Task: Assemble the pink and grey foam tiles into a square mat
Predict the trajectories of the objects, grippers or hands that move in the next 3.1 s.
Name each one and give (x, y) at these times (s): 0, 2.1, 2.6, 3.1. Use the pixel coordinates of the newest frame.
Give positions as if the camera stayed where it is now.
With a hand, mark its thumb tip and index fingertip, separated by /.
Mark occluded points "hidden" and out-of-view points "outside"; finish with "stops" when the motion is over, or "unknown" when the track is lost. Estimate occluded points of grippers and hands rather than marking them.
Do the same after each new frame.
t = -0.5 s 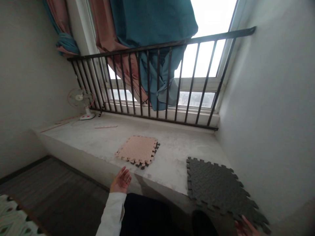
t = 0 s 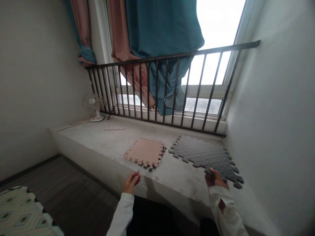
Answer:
grey foam tile: (204, 155) (147, 154) stops
left hand: (139, 175)/(138, 172) (147, 178)/(146, 177) (145, 177)/(145, 177) (141, 177)/(143, 178)
right hand: (207, 166)/(211, 170) (179, 205)/(181, 214) (170, 195)/(170, 195) (153, 167)/(153, 167)

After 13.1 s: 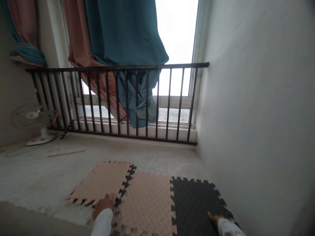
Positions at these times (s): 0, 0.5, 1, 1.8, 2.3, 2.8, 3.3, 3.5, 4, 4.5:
pink foam tile: (102, 182) (112, 175) (188, 180) (189, 170) (188, 168) stops
left hand: (108, 199)/(108, 197) (121, 181)/(120, 182) (169, 219)/(165, 199) (145, 205)/(140, 196) stops

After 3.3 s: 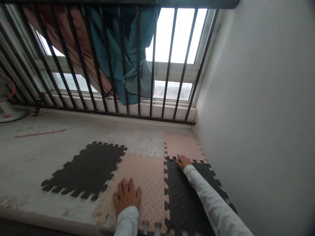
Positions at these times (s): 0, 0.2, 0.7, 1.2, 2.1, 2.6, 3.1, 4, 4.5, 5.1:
grey foam tile: (86, 168) (86, 168) (86, 168) (86, 168) (86, 168) (86, 168) (93, 166) (135, 142) (147, 142) (149, 143)
left hand: (136, 189)/(131, 179) (136, 189)/(131, 180) (136, 189)/(131, 180) (136, 189)/(131, 180) (135, 189)/(130, 180) (136, 189)/(131, 180) (97, 196)/(100, 182) (150, 148)/(151, 143) (163, 153)/(165, 147) (166, 156)/(167, 150)
right hand: (176, 162)/(178, 155) (167, 163)/(168, 156) (167, 165)/(169, 157) (166, 165)/(171, 158) (190, 164)/(196, 158) (163, 164)/(166, 156) (184, 162)/(187, 155) stops

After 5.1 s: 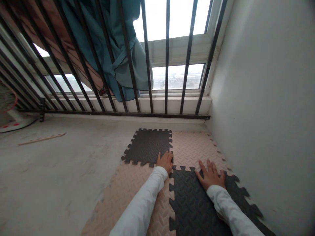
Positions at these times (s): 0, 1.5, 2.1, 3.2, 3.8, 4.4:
grey foam tile: (203, 200) (203, 200) (203, 200) outside outside outside
pink foam tile: (135, 197) (135, 197) (135, 197) (130, 216) outside outside
pink foam tile: (195, 149) (195, 149) (195, 149) (199, 166) (203, 182) (204, 172)
grey foam tile: (149, 147) (143, 146) (143, 146) (118, 191) (109, 213) (130, 188)
left hand: (172, 163)/(173, 154) (135, 162)/(129, 155) (137, 167)/(136, 158) outside outside outside
right hand: (196, 171)/(199, 161) (166, 127)/(174, 119) (161, 164)/(166, 154) outside outside outside/(207, 230)

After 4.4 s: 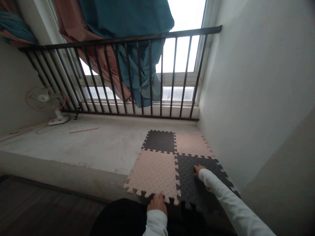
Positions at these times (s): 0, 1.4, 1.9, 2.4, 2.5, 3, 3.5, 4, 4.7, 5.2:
grey foam tile: (203, 180) (201, 172) stops
pink foam tile: (155, 172) (156, 162) (147, 136) (134, 109) (131, 103) (164, 140) (162, 140) (161, 140) (163, 129) (129, 151)
grey foam tile: (160, 141) (164, 139) (164, 139) (164, 139) (164, 139) (164, 139) (164, 139) (164, 135) (165, 131) (128, 167)
left hand: (161, 205)/(161, 195) (159, 175)/(162, 168) (142, 138)/(141, 138) unknown

